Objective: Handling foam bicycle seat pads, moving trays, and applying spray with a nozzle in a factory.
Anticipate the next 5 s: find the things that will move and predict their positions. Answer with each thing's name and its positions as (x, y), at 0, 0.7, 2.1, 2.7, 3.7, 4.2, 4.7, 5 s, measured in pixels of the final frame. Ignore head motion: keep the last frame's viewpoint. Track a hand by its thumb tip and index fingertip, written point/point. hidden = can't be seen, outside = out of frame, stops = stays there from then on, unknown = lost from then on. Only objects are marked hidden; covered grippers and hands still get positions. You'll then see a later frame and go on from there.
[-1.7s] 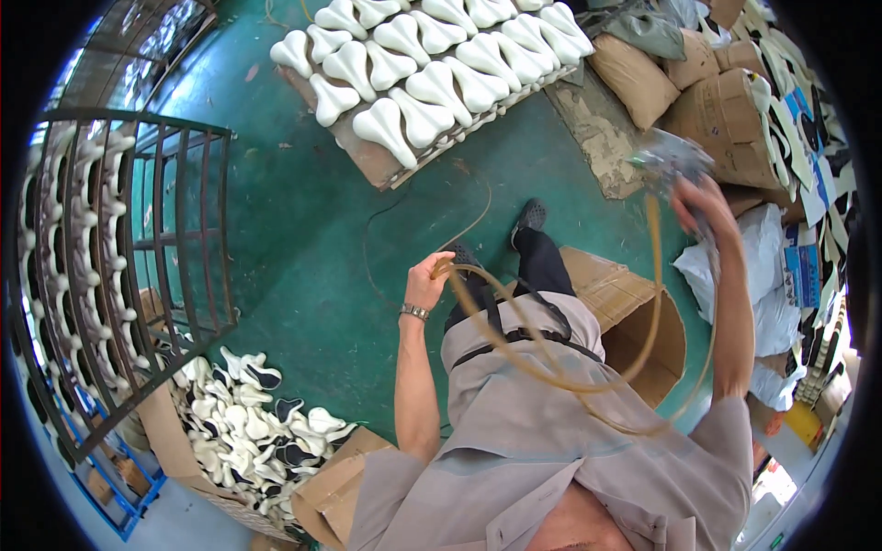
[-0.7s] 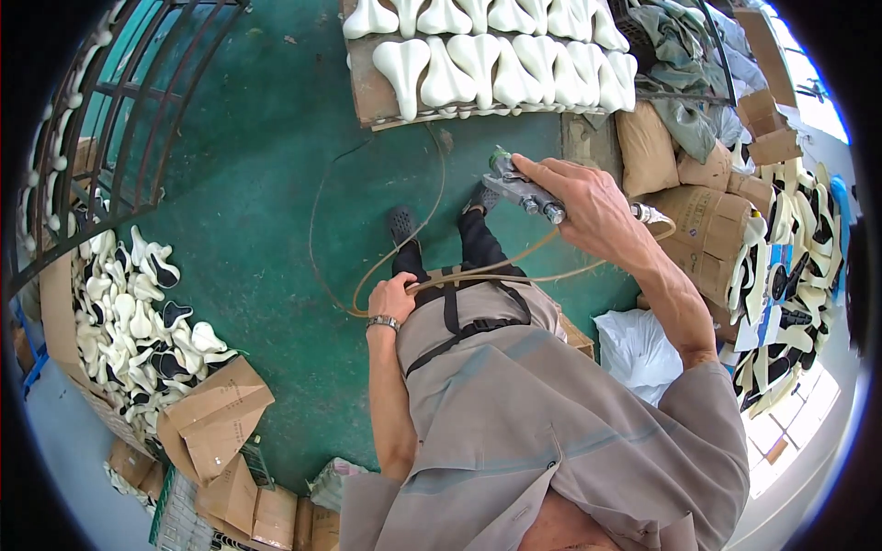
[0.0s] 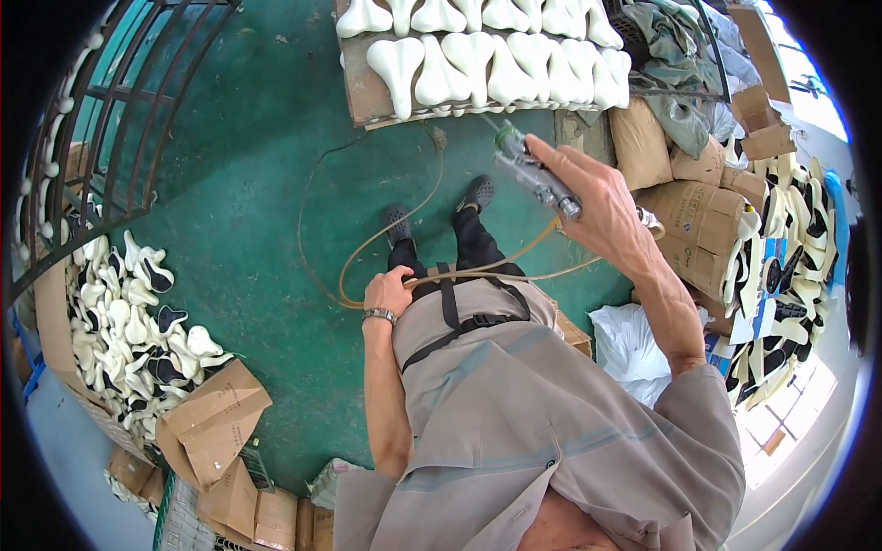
metal spray gun with green nozzle: (537, 174) (606, 156) (693, 172) (714, 166) (727, 169) (732, 162) (733, 175) (735, 164)
bunch of yellowish hoses: (413, 282) (476, 251) (583, 226) (634, 212) (636, 204) (640, 204) (647, 203) (655, 199)
left hand: (411, 281)/(409, 273) (452, 263)/(451, 253) (543, 240)/(537, 228) (586, 229)/(582, 218) (575, 221)/(574, 209) (577, 220)/(576, 208) (584, 218)/(583, 207) (591, 215)/(589, 204)
right hand: (565, 203)/(530, 148) (634, 174)/(601, 125) (707, 185)/(691, 146) (726, 174)/(712, 144) (734, 182)/(729, 150) (736, 179)/(734, 146) (736, 189)/(735, 157) (741, 179)/(739, 151)

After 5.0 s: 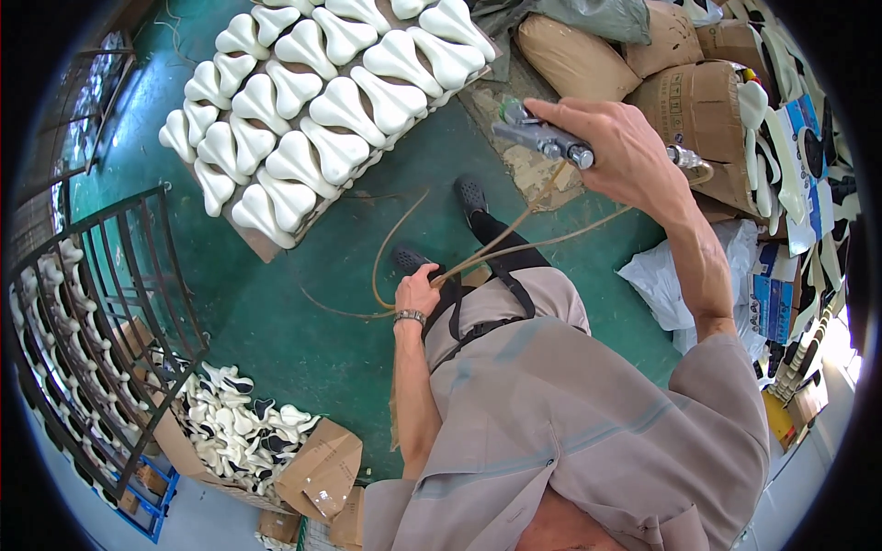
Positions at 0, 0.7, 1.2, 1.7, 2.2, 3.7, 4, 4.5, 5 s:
metal spray gun with green nozzle: (543, 136) (575, 148) (595, 105) (594, 98) (616, 79) (649, 132) (591, 149) (557, 366) (494, 441)
bunch of yellowish hoses: (441, 278) (464, 250) (492, 239) (513, 227) (535, 202) (524, 218) (482, 252) (297, 415) (310, 384)
left hand: (436, 283)/(436, 267) (442, 272)/(439, 255) (447, 270)/(446, 254) (449, 270)/(447, 253) (454, 261)/(450, 246) (458, 267)/(454, 251) (453, 277)/(447, 263) (318, 317)/(310, 303) (308, 349)/(306, 340)
right hand: (582, 151)/(535, 101) (618, 165)/(563, 109) (616, 128)/(590, 78) (621, 114)/(589, 65) (638, 105)/(610, 58) (673, 149)/(648, 99) (627, 170)/(579, 108) (533, 383)/(550, 369) (493, 439)/(488, 443)

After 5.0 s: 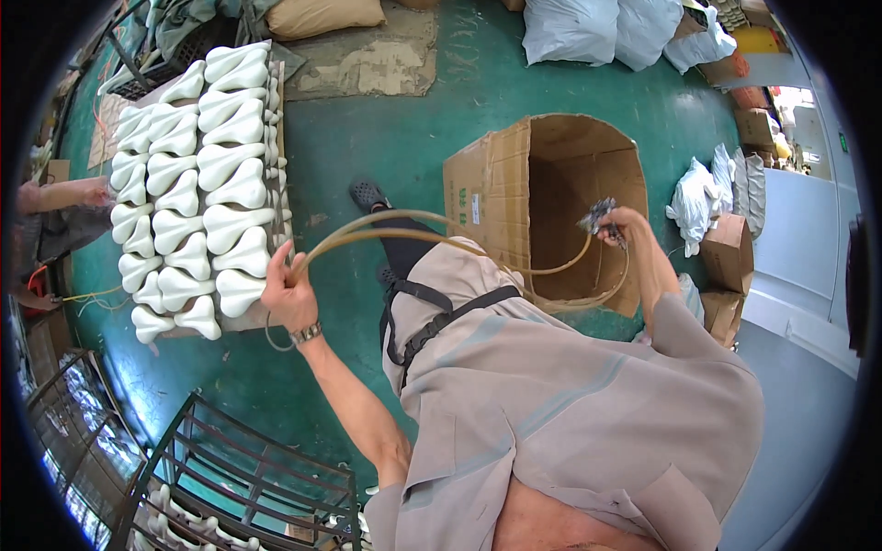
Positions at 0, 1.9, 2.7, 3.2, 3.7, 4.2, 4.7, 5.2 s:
bunch of yellowish hoses: (309, 256) (446, 10) stops
wooden tray of white foam seat pads: (186, 193) (198, 183) (161, 288) (165, 291) (183, 294) (188, 356) (202, 364) (205, 381)
left hand: (301, 254)/(287, 243) (277, 197)/(274, 193) (269, 295)/(268, 299) (281, 311)/(276, 315) (290, 336)/(280, 338) (283, 414)/(275, 412) (320, 447)/(317, 439) (313, 459)/(310, 454)
right hand: (597, 218)/(598, 226) (241, 59)/(253, 71) (229, 39)/(231, 49) (238, 57)/(241, 72) (283, 64)/(285, 73) (280, 170)/(282, 172) (262, 277)/(265, 284) (249, 307)/(256, 314)

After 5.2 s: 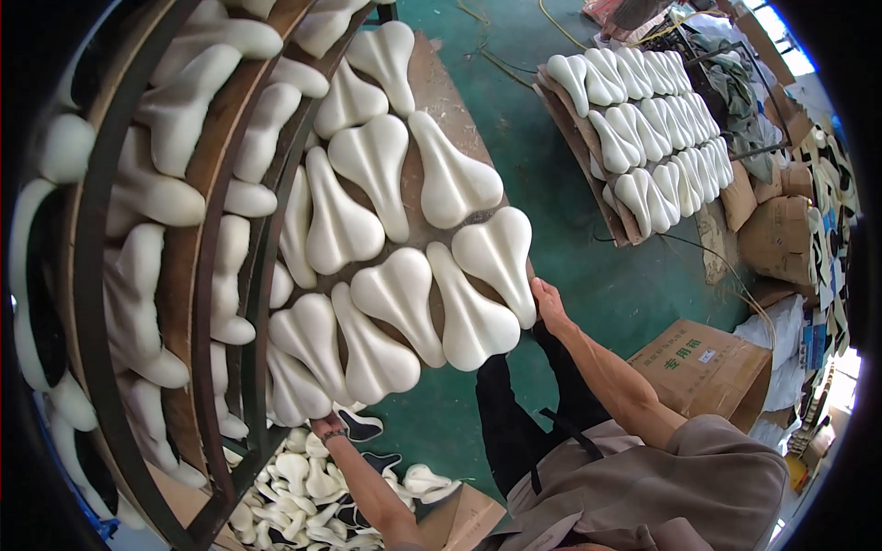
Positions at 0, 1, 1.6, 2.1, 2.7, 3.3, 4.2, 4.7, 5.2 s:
bunch of yellowish hoses: (744, 292) (744, 292) (744, 292) (744, 292) (744, 292) (744, 292) (745, 369) (757, 379) (764, 462)
wooden tray of white foam seat pads: (351, 220) (338, 179) (339, 135) (309, 169) hidden hidden hidden hidden hidden
left hand: (306, 406)/(307, 397) (302, 371)/(303, 362) (305, 287)/(311, 275) (396, 238)/(399, 250) (552, 296)/(532, 303) (785, 348)/(792, 336) (789, 370)/(786, 365) (797, 370)/(796, 366) (837, 369)/(834, 363)
right hand: (533, 278)/(521, 288) (481, 120)/(472, 127) (404, 6)/(401, 16) (618, 230)/(613, 245) (714, 338)/(704, 338) (764, 387)/(761, 383) (773, 356)/(766, 359) (779, 335)/(766, 336) (739, 337)/(735, 340)

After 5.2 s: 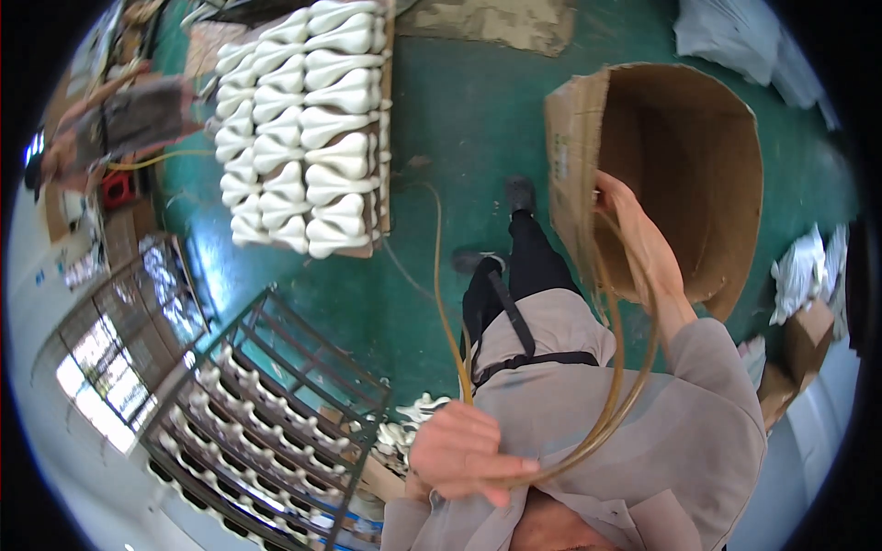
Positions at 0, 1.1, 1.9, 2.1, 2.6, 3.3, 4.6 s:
metal spray gun with green nozzle: hidden (317, 334) (333, 357) (350, 360) (327, 345) (302, 243) (308, 194)
bunch of yellowish hoses: (537, 475) (499, 340) (524, 341) (524, 339) (521, 318) (541, 262) (554, 213)
left hand: (504, 499)/(529, 457) (465, 368)/(469, 367) (474, 385)/(476, 381) (472, 383)/(474, 379) (470, 366)/(472, 361) (491, 293)/(485, 288) (508, 243)/(499, 237)
right hand: (592, 167)/(587, 176) (332, 331)/(296, 334) (344, 360)/(320, 354) (358, 362)/(336, 355) (332, 342)/(311, 343) (311, 229)/(288, 245) (314, 171)/(287, 200)

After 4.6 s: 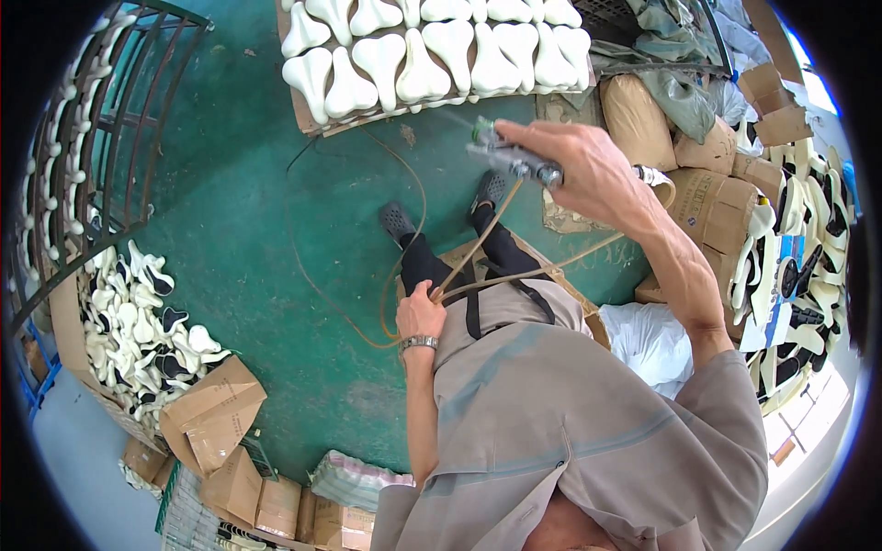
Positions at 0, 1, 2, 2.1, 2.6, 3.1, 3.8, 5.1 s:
metal spray gun with green nozzle: (514, 156) (601, 163) (659, 116) (669, 106) (683, 142) (700, 127) (705, 162) (724, 139)
bunch of yellowish hoses: (440, 293) (499, 258) (567, 227) (573, 223) (582, 222) (594, 214) (600, 206) (624, 199)
left hand: (432, 297)/(428, 283) (468, 273)/(464, 259) (517, 252)/(512, 236) (521, 250)/(516, 233) (531, 238)/(522, 229) (537, 231)/(527, 223) (537, 229)/(533, 214) (554, 217)/(544, 208)
right hand: (545, 167)/(501, 122) (631, 177)/(597, 128) (672, 130)/(656, 93) (680, 123)/(668, 86) (695, 152)/(682, 112) (707, 144)/(702, 107) (718, 183)/(706, 141) (723, 152)/(728, 124)

